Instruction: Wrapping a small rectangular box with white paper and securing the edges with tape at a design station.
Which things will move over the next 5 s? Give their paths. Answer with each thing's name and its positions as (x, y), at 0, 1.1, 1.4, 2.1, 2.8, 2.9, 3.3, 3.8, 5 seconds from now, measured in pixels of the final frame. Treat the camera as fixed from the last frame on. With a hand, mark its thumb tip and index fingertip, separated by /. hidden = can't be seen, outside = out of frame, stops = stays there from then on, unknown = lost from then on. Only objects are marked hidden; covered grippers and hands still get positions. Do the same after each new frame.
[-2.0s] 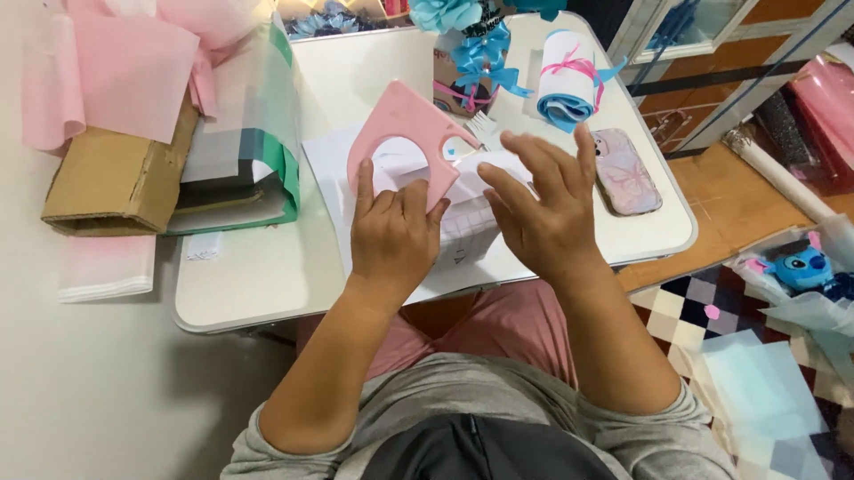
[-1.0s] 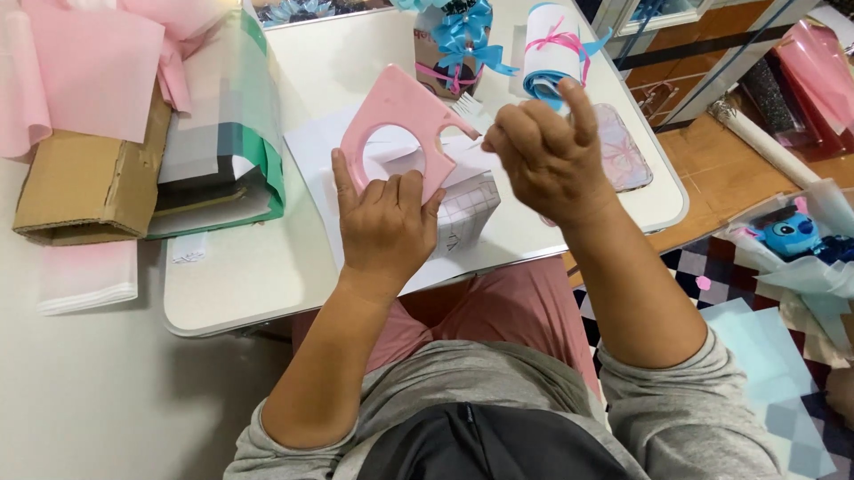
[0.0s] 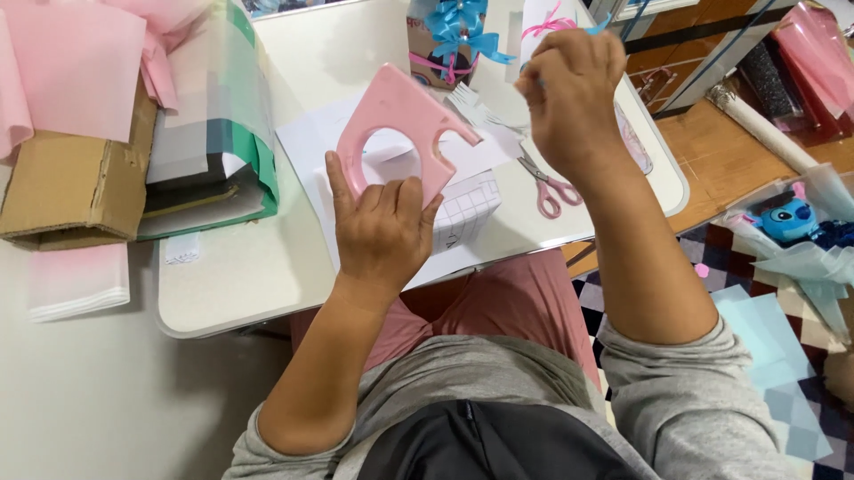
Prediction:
pink tape dispenser: (398, 132) (229, 224) (242, 261) (236, 271) stops
left hand: (436, 190)/(410, 194) (283, 257)/(261, 257) (285, 269)/(256, 269) (384, 177)/(387, 156) (383, 185)/(388, 185) (384, 188)/(389, 189) (387, 193)/(391, 199) (407, 204)/(399, 183) (432, 219)/(415, 195)
right hand: (527, 77)/(529, 86) (460, 160)/(468, 163) (461, 164)/(472, 172) (466, 165)/(475, 176) (464, 172)/(470, 173) (465, 174)/(475, 175) (467, 180)/(480, 184) (470, 185)/(478, 185) (482, 179)/(480, 176)

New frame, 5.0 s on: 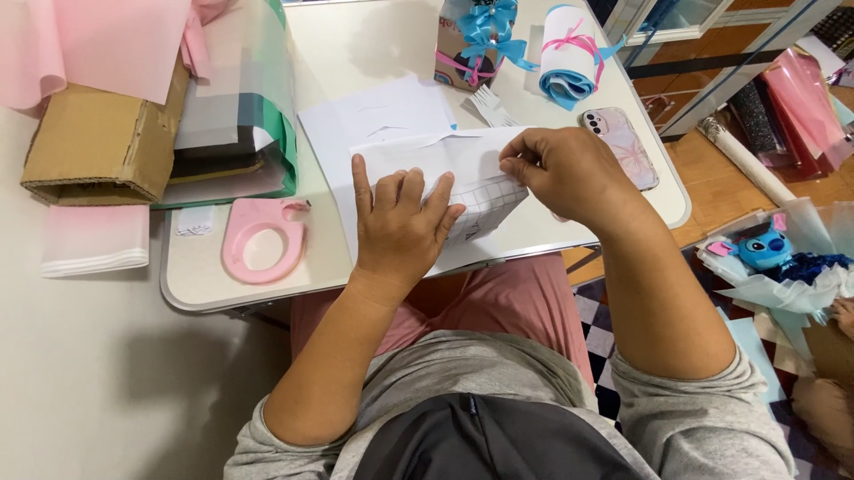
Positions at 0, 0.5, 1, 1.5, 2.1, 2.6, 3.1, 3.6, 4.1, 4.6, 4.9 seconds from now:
pink tape dispenser: (264, 239) (264, 239) (264, 239) (264, 239) (264, 239) (264, 234) (364, 277) (393, 272) (390, 289) stops
left hand: (461, 204)/(445, 181) (461, 204)/(445, 180) (462, 206)/(447, 182) (458, 197)/(439, 172) (366, 218)/(341, 181) (294, 265)/(279, 260) (365, 332)/(355, 328) (400, 330)/(391, 321) (400, 352)/(382, 341) (403, 357)/(386, 346) (398, 358)/(384, 349)
right hand: (514, 170)/(511, 167) (506, 153)/(501, 145) (511, 171)/(514, 146) (514, 162)/(537, 142) (563, 173)/(568, 167) (573, 178)/(582, 175) (460, 275)/(469, 252) (442, 262)/(456, 280) (454, 279)/(470, 291) (473, 268)/(489, 278) (470, 273)/(490, 276)

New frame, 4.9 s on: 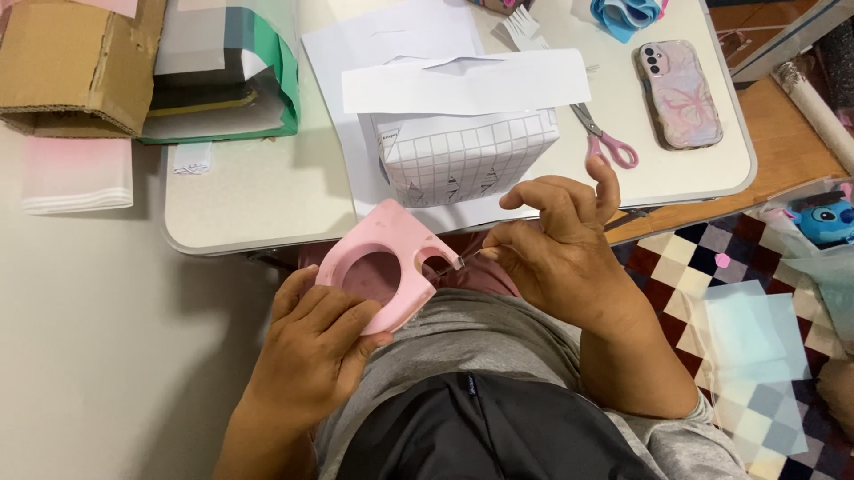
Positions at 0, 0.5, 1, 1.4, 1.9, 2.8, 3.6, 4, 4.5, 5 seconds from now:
pink tape dispenser: (382, 264) (393, 273) (412, 295) (432, 325) (423, 323) (270, 199) (254, 188) stops
piece of clear tape: hidden hidden hidden hidden hidden (538, 224) (447, 262) (443, 273) (420, 291) (441, 290)
left hand: (388, 331)/(375, 318) (391, 336)/(391, 324) (400, 348)/(400, 336) (407, 386)/(408, 362) (413, 387)/(413, 362) (301, 245)/(294, 236) (447, 282)/(441, 251) (439, 278)/(438, 278) (405, 285)/(404, 288) (433, 282)/(431, 280)
right hand: (477, 241)/(500, 246) (486, 279)/(493, 280) (498, 308)/(501, 305) (522, 350)/(530, 348) (511, 346)/(530, 348) (552, 238)/(551, 235) (465, 274)/(457, 264) (454, 277)/(448, 266) (457, 268)/(481, 218) (447, 292)/(446, 301)

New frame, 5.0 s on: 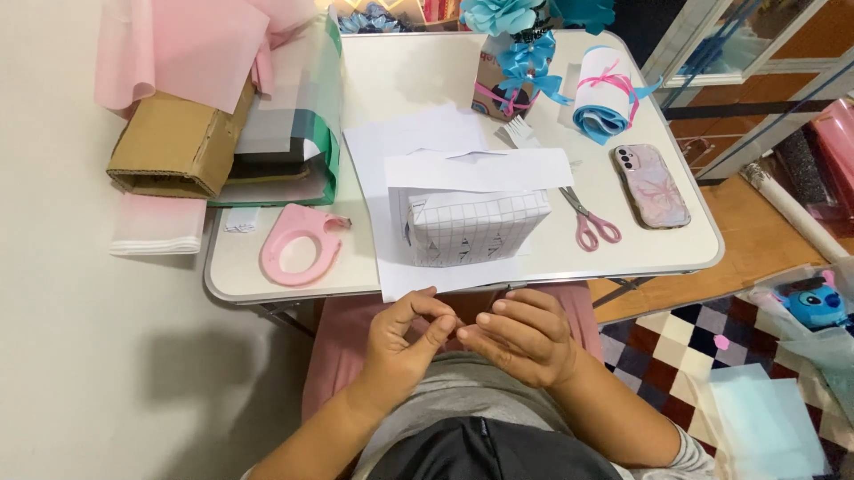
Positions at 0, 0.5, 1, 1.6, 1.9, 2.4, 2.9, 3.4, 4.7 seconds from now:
piece of clear tape: (459, 327) (500, 235) (455, 168) (446, 187) (444, 192) hidden hidden hidden hidden
left hand: (453, 320)/(451, 319) (434, 226)/(385, 163) (450, 217)/(438, 181) (450, 220)/(436, 198) (448, 218)/(435, 198) (451, 222)/(445, 192) (448, 219)/(445, 194) (446, 220)/(440, 185) (444, 227)/(446, 193)
right hand: (464, 330)/(464, 335) (509, 237)/(524, 216) (469, 161)/(467, 146) (458, 184)/(455, 185) (457, 192)/(454, 194) (456, 210)/(450, 205) (448, 241)/(447, 214) (468, 202)/(464, 205) (456, 228)/(452, 209)

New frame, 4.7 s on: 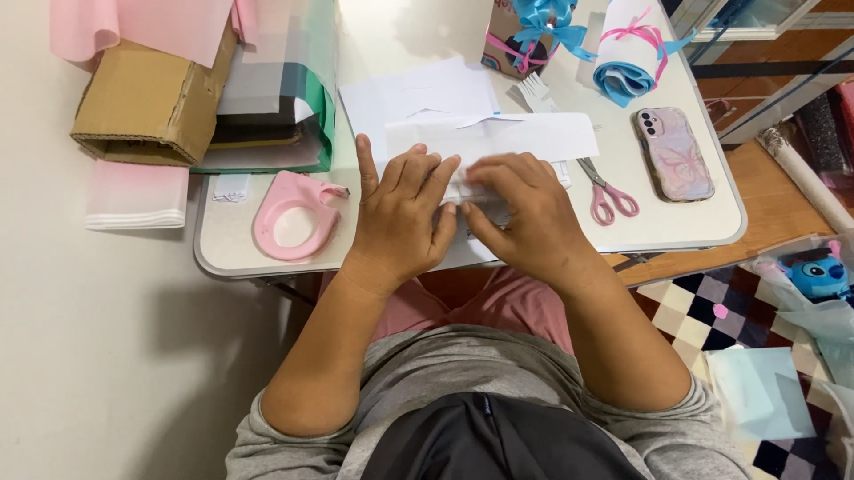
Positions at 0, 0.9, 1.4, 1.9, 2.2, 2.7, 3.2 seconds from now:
box wrapped in white grid paper: (479, 185) (479, 185) (484, 184) (494, 176) (493, 165) (456, 138) (469, 156)
left hand: (453, 203)/(456, 165) (430, 201)/(416, 147) (433, 219)/(343, 114) (448, 213)/(381, 86) (461, 180)/(375, 84) (394, 157)/(353, 187) (436, 177)/(389, 221)
right hand: (467, 205)/(463, 185) (567, 214)/(610, 175) (527, 225)/(554, 186) (533, 224)/(553, 185) (540, 219)/(572, 173) (544, 220)/(582, 181) (507, 239)/(525, 203)

